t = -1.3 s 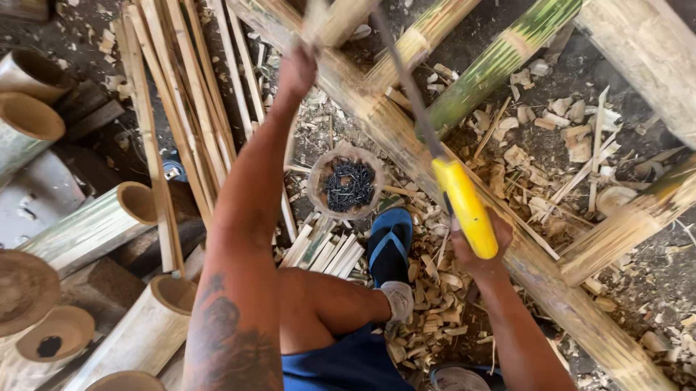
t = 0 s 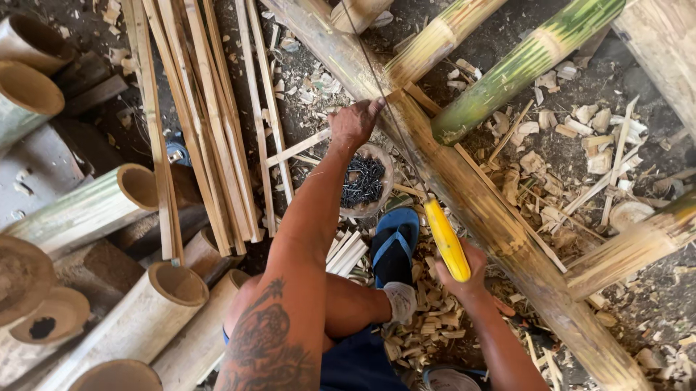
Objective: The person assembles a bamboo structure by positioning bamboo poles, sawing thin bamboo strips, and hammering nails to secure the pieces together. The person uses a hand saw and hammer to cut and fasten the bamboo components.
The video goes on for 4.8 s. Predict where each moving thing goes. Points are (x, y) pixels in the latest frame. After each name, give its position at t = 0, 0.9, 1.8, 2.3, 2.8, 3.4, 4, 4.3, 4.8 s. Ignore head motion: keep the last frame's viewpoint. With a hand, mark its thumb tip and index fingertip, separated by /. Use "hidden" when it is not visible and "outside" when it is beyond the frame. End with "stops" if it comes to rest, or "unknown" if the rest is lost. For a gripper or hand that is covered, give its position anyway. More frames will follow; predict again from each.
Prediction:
hand saw with yellow handle: (411, 163) (409, 155) (403, 131) (399, 135) (378, 110) (393, 86) outside outside outside
short thin bamboo strip: (329, 133) (331, 137) (380, 95) (381, 95) (379, 90) (409, 118) (528, 161) (520, 236) (512, 237)
left hand: (383, 100)/(374, 115) (372, 98)/(360, 112) (374, 96)/(374, 112) (373, 95)/(364, 109) (366, 92)/(357, 100) (391, 123)/(383, 122) (529, 180)/(521, 176) (523, 244)/(510, 233) (504, 237)/(489, 240)
right hand: (435, 237)/(437, 230) (445, 235)/(446, 223) (436, 224)/(439, 222) (431, 224)/(430, 217) (412, 202)/(415, 194) (420, 166)/(425, 155) (615, 312)/(623, 322) (637, 363)/(651, 357) (546, 286)/(552, 277)

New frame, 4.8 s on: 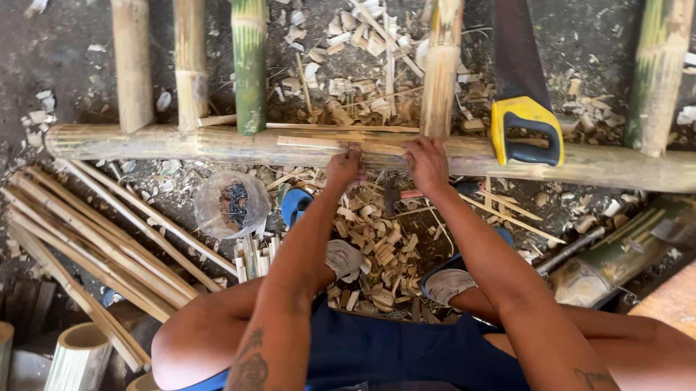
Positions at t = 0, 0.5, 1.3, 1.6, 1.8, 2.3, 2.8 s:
short thin bamboo strip: (348, 146) (288, 152) (306, 176) (308, 175) (326, 178) (300, 145) (299, 150)
claw hammer: (425, 193) (425, 193) (432, 197) (433, 196) (430, 189) (390, 157) (398, 138)
left hand: (357, 150)/(356, 161) (245, 171)/(239, 174) (250, 176)/(252, 172) (326, 186)/(335, 180) (328, 184)/(338, 174) (326, 142)/(332, 139) (354, 139)/(354, 137)
right hand: (405, 154)/(403, 145) (349, 151)/(344, 143) (425, 199)/(420, 190) (420, 196)/(424, 188) (411, 184)/(418, 175) (368, 146)/(372, 141) (392, 145)/(392, 137)

